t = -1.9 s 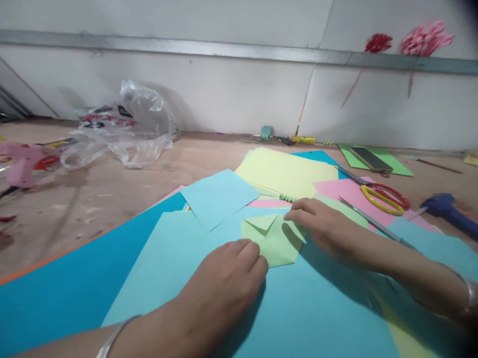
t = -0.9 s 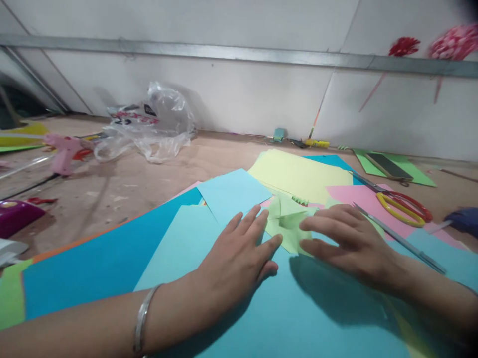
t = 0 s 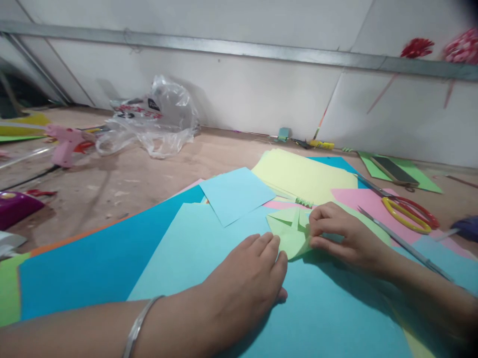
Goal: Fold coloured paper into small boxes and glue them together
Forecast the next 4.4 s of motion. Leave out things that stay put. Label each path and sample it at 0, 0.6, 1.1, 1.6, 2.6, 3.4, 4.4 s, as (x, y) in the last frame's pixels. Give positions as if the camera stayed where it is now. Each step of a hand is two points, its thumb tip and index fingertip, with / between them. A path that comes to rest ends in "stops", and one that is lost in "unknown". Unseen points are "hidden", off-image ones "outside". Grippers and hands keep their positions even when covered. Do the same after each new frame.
left hand: (284, 290)/(281, 258) (287, 291)/(288, 265) (288, 297)/(289, 272) (290, 302)/(294, 266) (294, 299)/(299, 260) (307, 313)/(307, 254) (285, 275)/(277, 275)
right hand: (308, 238)/(312, 244) (298, 237)/(311, 244) (296, 235)/(311, 244) (294, 238)/(308, 241) (303, 248)/(314, 236) (311, 245)/(313, 245) (321, 247)/(320, 264)

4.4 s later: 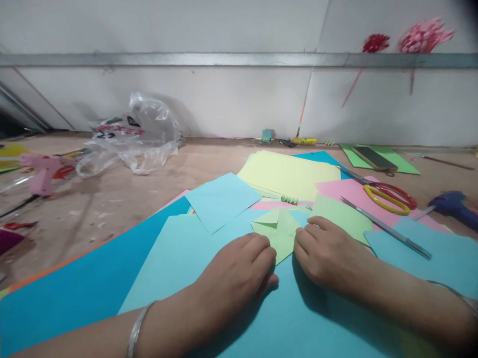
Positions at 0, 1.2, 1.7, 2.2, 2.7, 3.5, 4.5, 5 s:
folded light green paper: (279, 233) (274, 239) (274, 240) (274, 240) (274, 241) (277, 248) (279, 236) (279, 233)
left hand: (274, 273)/(266, 274) (261, 239)/(256, 248) (258, 241)/(261, 228) (261, 247)/(262, 223) (260, 251)/(259, 236) (255, 245)/(257, 247) (260, 238)/(272, 231) (266, 237)/(264, 232)
right hand: (305, 241)/(307, 258) (289, 237)/(294, 247) (289, 241)/(296, 248) (288, 240)/(293, 231) (285, 242)/(281, 224) (294, 245)/(291, 248) (293, 231)/(283, 229) (302, 236)/(288, 237)

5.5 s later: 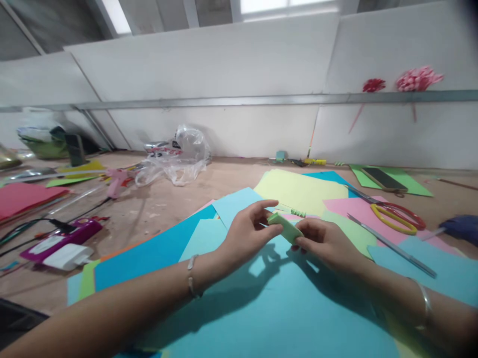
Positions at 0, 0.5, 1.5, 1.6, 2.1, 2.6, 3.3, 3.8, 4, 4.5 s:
folded light green paper: (286, 228) (285, 204) (299, 224) (299, 224) (302, 223) (302, 225) (302, 227) (303, 228) (306, 236) (296, 230)
left hand: (283, 227)/(280, 205) (289, 208)/(293, 205) (299, 228)/(305, 231) (299, 228)/(305, 231) (298, 226)/(299, 239) (302, 228)/(303, 239) (300, 228)/(299, 239) (300, 230)/(294, 243) (305, 235)/(300, 248) (301, 222)/(299, 228)
right hand: (294, 240)/(293, 239) (318, 213)/(315, 207) (313, 223)/(306, 224) (314, 223)/(308, 227) (319, 221)/(315, 224) (316, 221)/(315, 226) (314, 221)/(315, 224) (309, 222)/(306, 225) (313, 223)/(313, 233) (308, 220)/(312, 228)

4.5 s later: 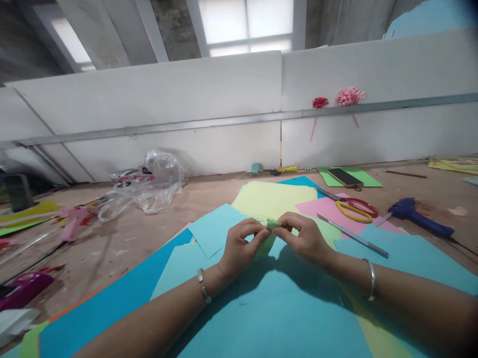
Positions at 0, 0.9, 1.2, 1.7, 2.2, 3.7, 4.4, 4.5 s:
folded light green paper: (267, 240) (272, 248) (272, 239) (262, 223) (265, 222) (276, 235) stops
left hand: (269, 231)/(270, 237) (269, 228)/(266, 234) (274, 230)/(270, 236) (266, 224)/(253, 213) (274, 230)/(271, 234) (273, 238)/(274, 251) (277, 231)/(275, 246) (278, 234)/(276, 245)
right hand: (275, 228)/(280, 235) (274, 228)/(279, 236) (276, 227)/(284, 238) (281, 223)/(280, 228) (275, 239)/(276, 240) (282, 226)/(279, 235) (278, 226)/(281, 234) (278, 227)/(282, 234)

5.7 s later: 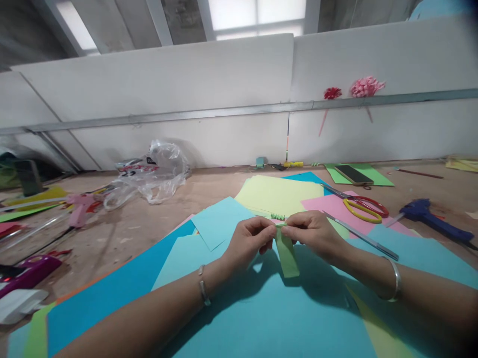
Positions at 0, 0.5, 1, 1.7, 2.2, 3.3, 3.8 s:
folded light green paper: (287, 252) (280, 229) (275, 229) (275, 245) (274, 248) (274, 247) (269, 249)
left hand: (281, 226)/(276, 234) (270, 216)/(263, 225) (265, 219)/(265, 225) (259, 244)/(266, 240) (257, 251)/(262, 260) (269, 281)/(263, 289) (273, 275)/(269, 279)
right hand: (284, 230)/(293, 242) (280, 224)/(295, 238) (282, 224)/(286, 232) (286, 237)/(287, 239) (283, 256)/(284, 262) (303, 259)/(307, 272) (281, 255)/(276, 253)

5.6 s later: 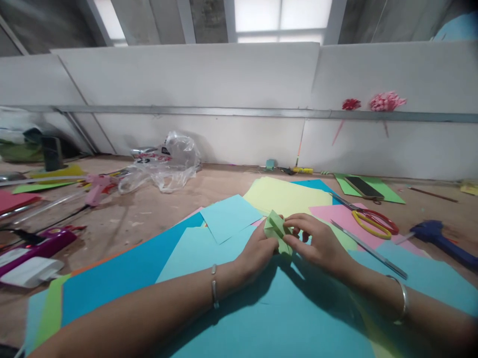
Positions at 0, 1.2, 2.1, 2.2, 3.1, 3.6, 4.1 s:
folded light green paper: (278, 231) (279, 228) (279, 227) (279, 226) (284, 221) stops
left hand: (287, 245)/(291, 228) (278, 227)/(280, 225) (286, 238)/(287, 226) (286, 238)/(289, 224) (289, 229)/(289, 225) (290, 230)/(287, 231) (289, 226)/(285, 230)
right hand: (286, 235)/(283, 231) (293, 237)/(278, 231) (291, 234)/(287, 236) (291, 232)/(290, 233) (292, 225)/(295, 209) (292, 226)/(294, 226) (290, 228)/(292, 227)

